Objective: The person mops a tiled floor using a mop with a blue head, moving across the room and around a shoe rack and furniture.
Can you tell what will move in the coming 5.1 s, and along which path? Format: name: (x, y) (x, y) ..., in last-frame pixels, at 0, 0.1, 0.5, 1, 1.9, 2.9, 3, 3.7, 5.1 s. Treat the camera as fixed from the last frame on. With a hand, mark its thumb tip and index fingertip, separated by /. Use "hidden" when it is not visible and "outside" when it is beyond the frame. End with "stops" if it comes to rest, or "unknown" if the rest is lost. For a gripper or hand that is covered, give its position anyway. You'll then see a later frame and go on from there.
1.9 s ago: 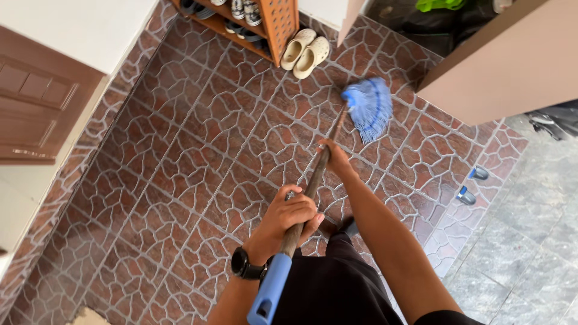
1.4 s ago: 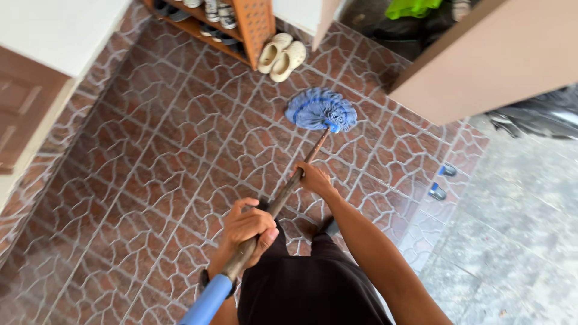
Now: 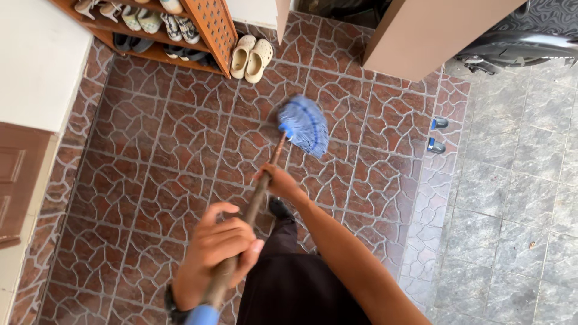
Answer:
blue string mop with wooden handle: (263, 183) (266, 199) (325, 236) (381, 254) (293, 267) outside outside outside outside
left hand: (258, 241)/(246, 254) (259, 258)/(247, 273) (334, 309)/(326, 314) outside outside outside outside outside outside
right hand: (263, 180)/(261, 174) (262, 193)/(262, 187) (318, 221)/(316, 214) (370, 235)/(372, 225) (300, 236)/(305, 228) (289, 296)/(291, 287) (311, 291)/(311, 284) (338, 303)/(346, 300) outside

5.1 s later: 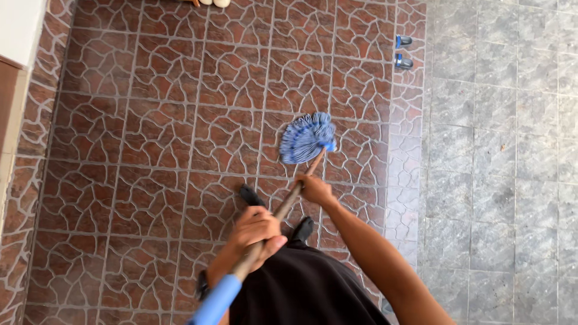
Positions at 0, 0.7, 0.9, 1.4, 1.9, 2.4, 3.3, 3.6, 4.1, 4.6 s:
blue string mop with wooden handle: (294, 192) (311, 215) (270, 217) (190, 226) (246, 249) (298, 281) (209, 215) (214, 251) outside outside
left hand: (285, 236)/(276, 238) (292, 264)/(280, 267) (234, 270)/(222, 274) (118, 294)/(98, 304) (202, 312)/(191, 314) outside (125, 255)/(108, 255) (141, 288)/(126, 286) outside outside
right hand: (299, 188)/(296, 180) (313, 206)/(315, 201) (278, 205)/(283, 203) (204, 210)/(215, 207) (255, 233)/(263, 230) (300, 255)/(306, 258) (219, 197)/(229, 203) (222, 227)/(229, 231) (277, 308)/(281, 310) outside

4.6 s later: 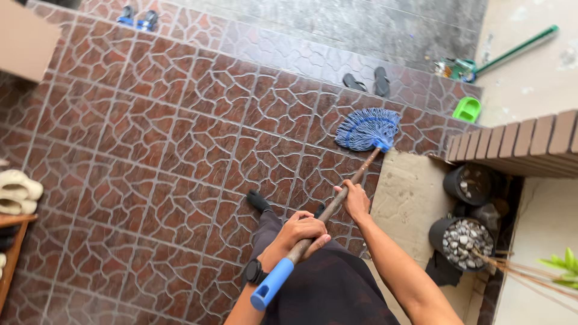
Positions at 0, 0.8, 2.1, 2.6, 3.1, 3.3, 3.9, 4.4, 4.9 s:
blue string mop with wooden handle: (340, 196) (232, 140) (351, 159) (375, 175) (312, 154) (273, 146) (199, 161) (290, 191) (327, 222)
left hand: (329, 237)/(321, 240) (199, 170)/(185, 179) (349, 186)/(342, 185) (365, 201)/(360, 198) (296, 187)/(290, 187) (255, 181)/(248, 182) (175, 192)/(168, 198) (287, 237)/(277, 239) (309, 272)/(303, 272)
right hand: (336, 188)/(344, 184) (242, 137)/(250, 130) (345, 159)/(348, 158) (370, 172)/(374, 166) (313, 153)/(316, 148) (279, 143)/(281, 139) (205, 159)/(216, 155) (288, 180)/(293, 177) (328, 209)/(332, 207)

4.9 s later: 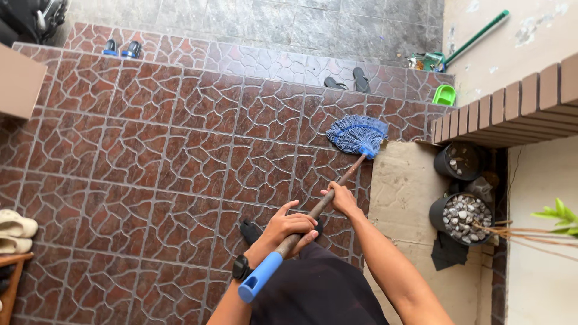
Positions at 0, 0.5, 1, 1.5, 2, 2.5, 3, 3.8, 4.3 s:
blue string mop with wooden handle: (327, 199) (247, 200) (163, 230) (237, 255) (311, 270) (238, 286) (143, 313) (272, 320) outside
left hand: (315, 234)/(309, 236) (218, 252)/(211, 254) (132, 288)/(124, 294) outside/(217, 324) outside outside outside outside outside
right hand: (326, 193)/(330, 191) (252, 190)/(259, 188) (174, 222)/(185, 216) (237, 236)/(248, 232) (309, 245)/(315, 245) (249, 255)/(258, 252) (165, 278)/(173, 274) (275, 287)/(282, 281) (286, 300)/(293, 297)

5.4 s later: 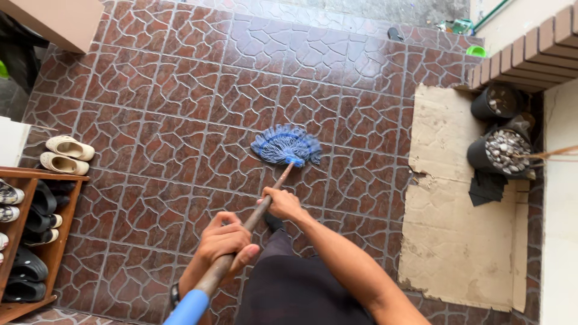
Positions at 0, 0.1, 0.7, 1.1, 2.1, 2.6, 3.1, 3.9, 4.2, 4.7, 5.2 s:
blue string mop with wooden handle: (263, 207) (280, 210) (374, 235) (332, 238) (218, 274) (328, 281) (329, 294) (161, 324) outside (304, 309) (299, 324)
left hand: (259, 244)/(244, 253) (282, 251)/(268, 259) (380, 290)/(372, 289) (318, 294)/(306, 298) outside outside outside outside outside outside outside
right hand: (257, 203)/(265, 200) (277, 208)/(280, 203) (362, 221)/(368, 221) (325, 221)/(333, 222) (232, 259)/(232, 249) (326, 257)/(331, 253) (325, 269)/(332, 268) (169, 299)/(185, 290) (220, 303)/(223, 296) (310, 286)/(311, 279) (306, 302)/(310, 296)

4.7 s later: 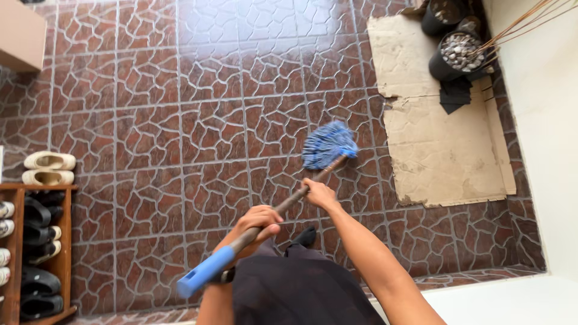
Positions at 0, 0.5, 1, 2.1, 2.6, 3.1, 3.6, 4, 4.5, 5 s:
blue string mop with wooden handle: (299, 193) (298, 207) (183, 206) (289, 247) (232, 251) (125, 270) (235, 278) (317, 268) (293, 235) (270, 236)
left hand: (280, 229)/(272, 231) (267, 236)/(252, 238) (109, 246)/(96, 253) (254, 296)/(252, 293) (170, 295)/(162, 296) outside outside (280, 308)/(276, 303) (258, 236)/(253, 230) (269, 219)/(255, 213)
right hand: (305, 192)/(305, 187) (306, 207)/(308, 202) (202, 205)/(211, 196) (296, 233)/(304, 231) (248, 240)/(257, 240) (152, 260)/(158, 256) (252, 270)/(250, 264) (322, 257)/(328, 255) (295, 230)/(296, 240) (263, 231)/(262, 237)

